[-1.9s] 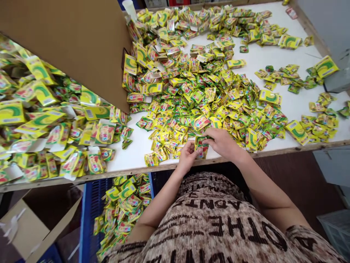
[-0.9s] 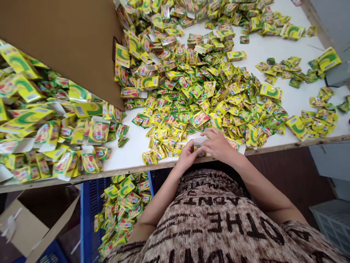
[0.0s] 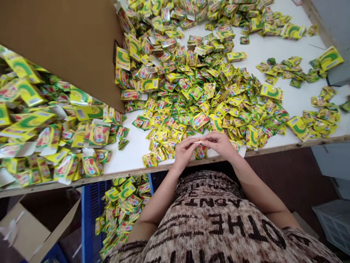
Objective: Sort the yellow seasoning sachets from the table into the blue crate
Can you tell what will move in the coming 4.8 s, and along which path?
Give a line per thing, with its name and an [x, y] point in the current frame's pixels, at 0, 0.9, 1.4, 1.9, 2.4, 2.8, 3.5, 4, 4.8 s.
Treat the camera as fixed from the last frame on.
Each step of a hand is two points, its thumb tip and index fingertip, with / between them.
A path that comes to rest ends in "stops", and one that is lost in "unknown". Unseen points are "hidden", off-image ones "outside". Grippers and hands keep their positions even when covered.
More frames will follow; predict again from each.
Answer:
small yellow-green carton: [201, 150] [204, 150] [150, 199] hidden hidden hidden hidden hidden hidden
small yellow-green carton: [217, 123] [217, 123] [217, 123] [217, 123] [214, 126] [201, 147] [196, 150] stops
handful of yellow-green sachets: hidden hidden [245, 115] [243, 118] [243, 126] [203, 136] [195, 137] [196, 141] hidden
left hand: [199, 144]/[200, 140] [206, 154]/[212, 148] [155, 190]/[156, 187] [128, 169]/[129, 164] [213, 132]/[213, 124] [203, 144]/[200, 142] [200, 147]/[199, 143] [201, 147]/[199, 142] [201, 150]/[200, 142]
right hand: [200, 143]/[201, 141] [228, 130]/[225, 129] [235, 120]/[245, 115] [232, 119]/[239, 110] [235, 122]/[239, 120] [204, 138]/[200, 138] [198, 139]/[190, 134] [199, 141]/[194, 140] [197, 145]/[198, 147]

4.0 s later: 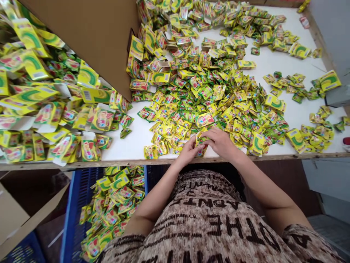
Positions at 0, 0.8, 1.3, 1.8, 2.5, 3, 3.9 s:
small yellow-green carton: [201, 148] [201, 149] [198, 147] [202, 149] [204, 151] [174, 171] hidden
handful of yellow-green sachets: hidden hidden hidden hidden hidden [236, 125] [213, 121]
left hand: [205, 145]/[204, 141] [206, 148]/[204, 141] [206, 149]/[203, 143] [200, 145]/[200, 138] [202, 152]/[204, 148] [177, 168]/[180, 161] [202, 123]/[208, 113]
right hand: [204, 140]/[200, 138] [202, 143]/[202, 145] [196, 155]/[199, 150] [204, 143]/[201, 141] [210, 150]/[205, 148] [233, 129]/[235, 124] [217, 127]/[210, 126]

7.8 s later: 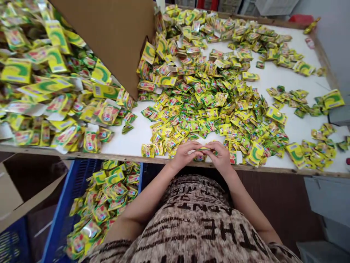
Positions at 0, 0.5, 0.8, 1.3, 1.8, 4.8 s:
small yellow-green carton: [201, 153] [150, 162] hidden hidden hidden hidden
small yellow-green carton: [234, 158] [234, 158] [234, 158] [234, 158] [236, 149] [204, 165]
handful of yellow-green sachets: hidden [213, 146] [209, 141] [208, 136] [267, 146] hidden
left hand: [202, 153]/[202, 149] [147, 151]/[146, 147] unknown
right hand: [204, 150]/[203, 148] [216, 146]/[214, 142] [207, 145]/[204, 140] [210, 141]/[207, 134] [257, 141]/[261, 139] [210, 151]/[212, 148]

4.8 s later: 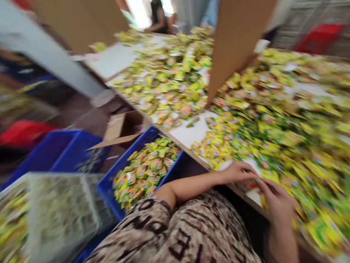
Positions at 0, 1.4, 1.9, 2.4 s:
small yellow-green carton: [326, 228] [326, 228] [326, 228] [329, 252]
handful of yellow-green sachets: hidden [249, 148] [260, 172] hidden
right hand: [257, 179]/[258, 179] [240, 147]/[248, 147] [252, 172]/[257, 173] unknown

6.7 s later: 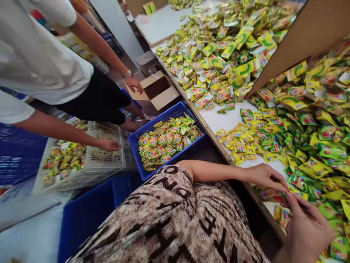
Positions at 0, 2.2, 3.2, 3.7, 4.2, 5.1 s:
small yellow-green carton: hidden outside outside outside [338, 82] hidden
small yellow-green carton: hidden hidden [337, 96] [320, 87] [305, 79] hidden
left hand: [287, 193]/[287, 192] [335, 174]/[349, 157] [319, 123]/outside unknown
right hand: [291, 196]/[297, 196] outside outside unknown

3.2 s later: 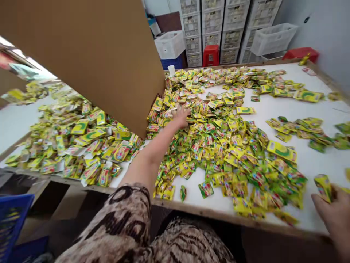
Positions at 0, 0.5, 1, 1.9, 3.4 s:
small yellow-green carton: [324, 188] [231, 137] [173, 105] hidden hidden
small yellow-green carton: [179, 111] [170, 111] [161, 111] hidden hidden
bunch of yellow-green cartons: hidden [184, 102] [184, 102] [183, 100] [173, 115]

